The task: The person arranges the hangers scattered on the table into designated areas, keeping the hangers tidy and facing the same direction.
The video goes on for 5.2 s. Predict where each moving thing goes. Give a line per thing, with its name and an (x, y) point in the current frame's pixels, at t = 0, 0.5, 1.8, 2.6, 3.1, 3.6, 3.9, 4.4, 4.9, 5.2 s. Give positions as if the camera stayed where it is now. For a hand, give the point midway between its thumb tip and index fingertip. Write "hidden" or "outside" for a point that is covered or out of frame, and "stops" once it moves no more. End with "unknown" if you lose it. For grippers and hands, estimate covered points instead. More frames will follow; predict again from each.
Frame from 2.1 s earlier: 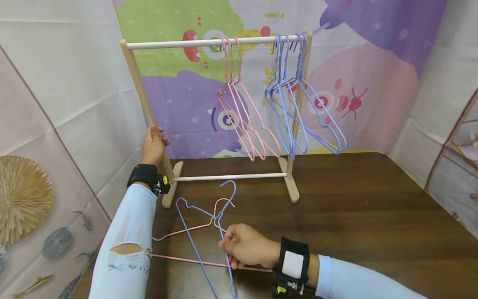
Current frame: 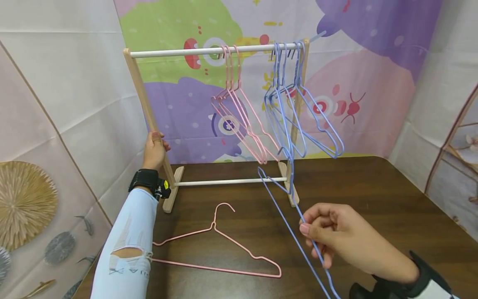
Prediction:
blue wire hanger: (294, 213) (299, 197) (288, 134) (274, 102) (274, 110) stops
right hand: (295, 225) (295, 199) (276, 129) (265, 93) (265, 96) (268, 106) (269, 107) (271, 112) (237, 119) (221, 149)

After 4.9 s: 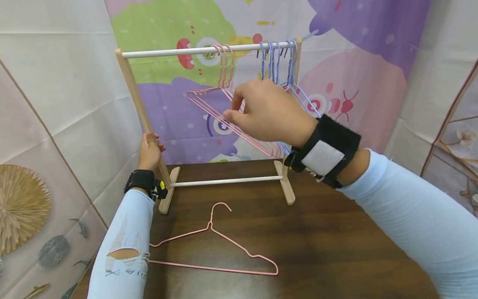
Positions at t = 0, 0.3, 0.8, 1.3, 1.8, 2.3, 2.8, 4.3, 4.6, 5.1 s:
pink wire hanger: (211, 248) (211, 248) (211, 248) (211, 248) (211, 248) (220, 239) (222, 239) (239, 234) (247, 231) (265, 215)
right hand: (230, 119) (214, 149) (212, 199) (227, 221) (239, 240) (248, 227) (244, 212) (213, 252) (230, 250) (262, 238)

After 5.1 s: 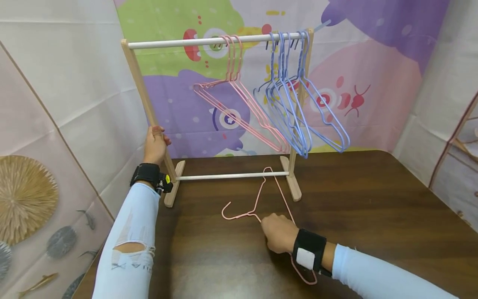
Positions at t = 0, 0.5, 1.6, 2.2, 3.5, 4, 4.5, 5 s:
pink wire hanger: (272, 213) (274, 212) (260, 229) (236, 215) (232, 102) (231, 96) (232, 106) (235, 105)
right hand: (267, 235) (269, 230) (258, 246) (245, 225) (235, 109) (235, 102) (239, 108) (250, 116)

